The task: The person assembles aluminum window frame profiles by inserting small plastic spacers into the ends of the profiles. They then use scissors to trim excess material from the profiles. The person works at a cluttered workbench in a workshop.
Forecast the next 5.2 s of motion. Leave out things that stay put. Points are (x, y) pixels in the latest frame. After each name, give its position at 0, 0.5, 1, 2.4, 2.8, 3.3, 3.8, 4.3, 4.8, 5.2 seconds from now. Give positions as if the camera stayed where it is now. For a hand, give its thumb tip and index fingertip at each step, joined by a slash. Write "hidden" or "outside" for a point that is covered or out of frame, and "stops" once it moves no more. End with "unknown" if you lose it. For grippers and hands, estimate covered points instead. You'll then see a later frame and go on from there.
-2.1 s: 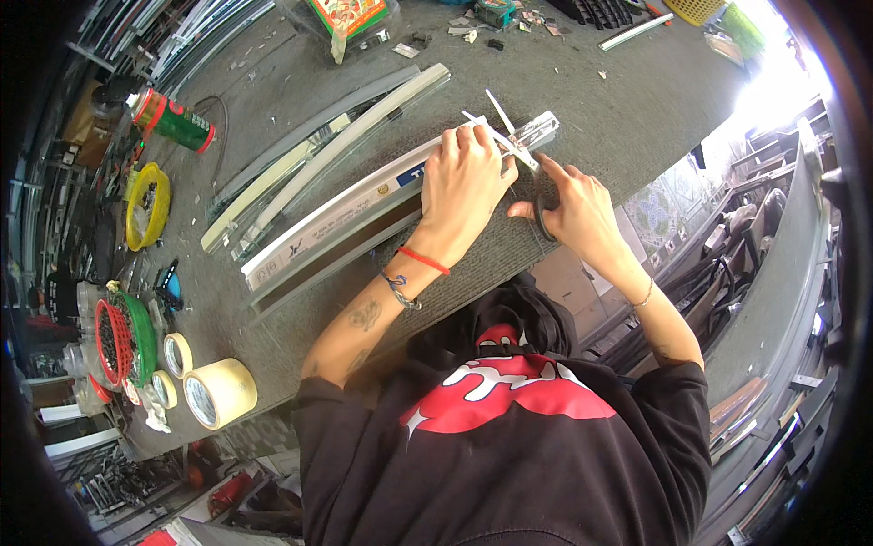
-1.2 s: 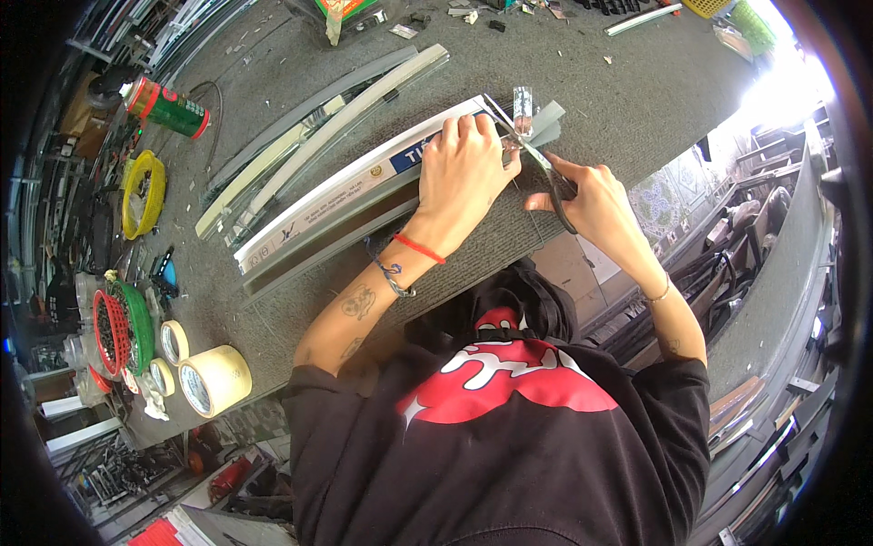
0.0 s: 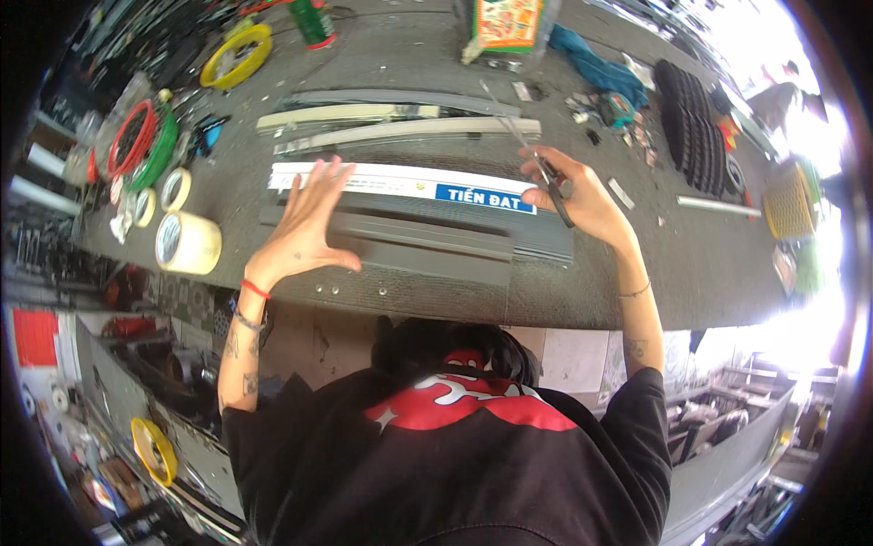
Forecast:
black-handled scissors: (533, 156) (502, 173) (543, 136) (562, 141) (480, 166) (477, 161) (473, 166) (564, 152) (485, 371) (395, 372)
grey aluminum profiles with white label: (409, 216) (410, 210) (422, 199) (444, 197) (418, 202) (430, 203) (442, 199) (514, 200) (522, 194) (514, 210)
left hand: (365, 275)/(363, 171) (388, 247)/(383, 168) (311, 196)/(284, 174) (302, 194)/(292, 200) (302, 223)/(288, 221) (348, 236)/(334, 228) (333, 211)/(309, 193) (385, 283)/(374, 244) (418, 297)/(462, 272) (419, 291)/(457, 275)
right hand: (523, 198)/(527, 150) (501, 202)/(491, 141) (539, 179)/(525, 150) (561, 173)/(555, 135) (484, 190)/(475, 154) (484, 188)/(474, 154) (487, 197)/(472, 165) (556, 182)/(560, 146) (446, 370)/(471, 351) (363, 381)/(392, 357)

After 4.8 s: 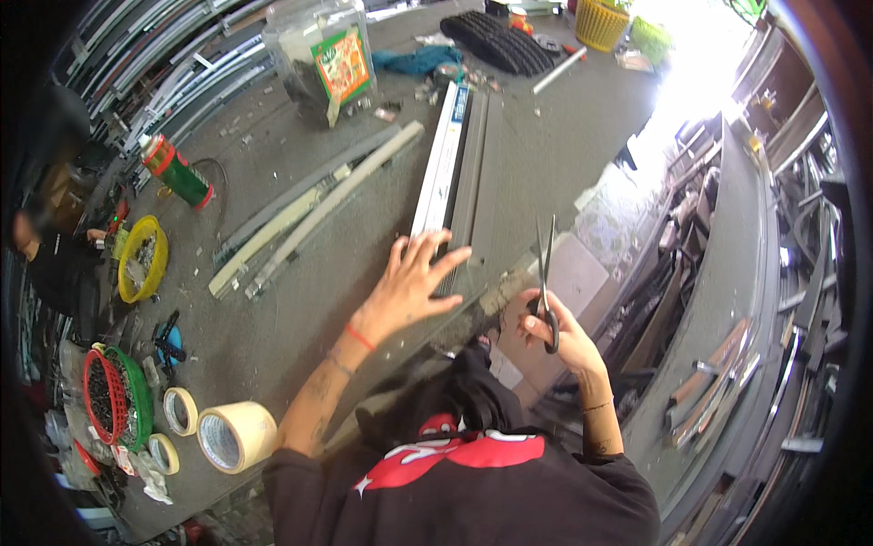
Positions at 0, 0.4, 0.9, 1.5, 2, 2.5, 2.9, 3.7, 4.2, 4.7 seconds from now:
black-handled scissors: (544, 291) (493, 362) (477, 367) (470, 372) (466, 366) (468, 359) (467, 361) (471, 355) (464, 345) (458, 319)
left hand: (452, 301)/(465, 249) (449, 295)/(465, 253) (455, 294)/(454, 271) (445, 289)/(449, 272) (445, 286)/(453, 272) (442, 284)/(455, 269) (441, 282)/(455, 268) (445, 282)/(456, 266) (456, 285)/(456, 269) (452, 285)/(453, 271)
right hand: (524, 315)/(522, 294) (482, 391)/(478, 360) (464, 401)/(460, 373) (458, 402)/(450, 376) (456, 390)/(446, 367) (456, 384)/(448, 363) (454, 385)/(449, 364) (459, 381)/(453, 360) (448, 370)/(444, 352) (444, 332)/(437, 330)

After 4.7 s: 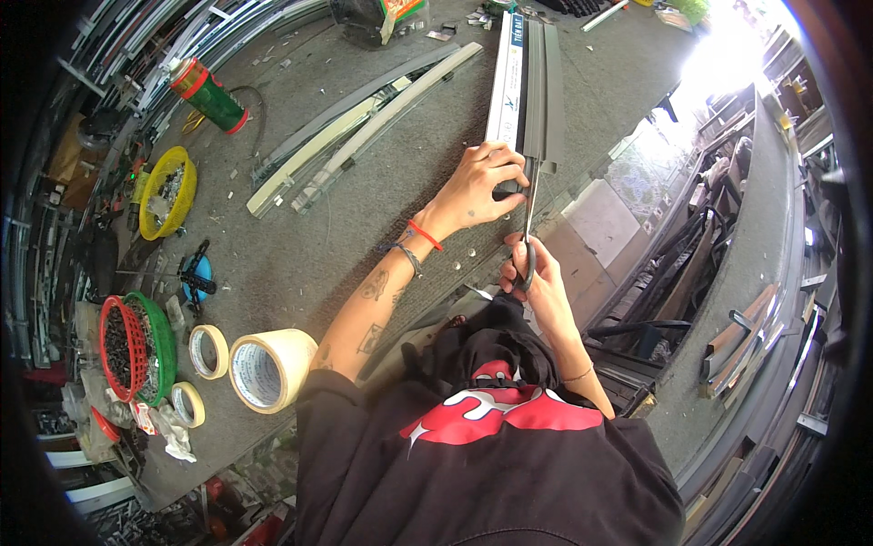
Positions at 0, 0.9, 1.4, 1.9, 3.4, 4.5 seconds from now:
black-handled scissors: (528, 232) (530, 244) (533, 233) (524, 260) (512, 276) (539, 262)
left hand: (518, 199)/(520, 185) (519, 201)/(519, 188) (520, 199)/(519, 187) (516, 190)/(523, 179) (491, 189)/(494, 185) (521, 204)/(518, 197)
right hand: (516, 243)/(503, 244) (518, 258)/(507, 251) (526, 241)/(509, 237) (518, 278)/(498, 267) (506, 311)/(485, 284) (524, 295)/(514, 271)

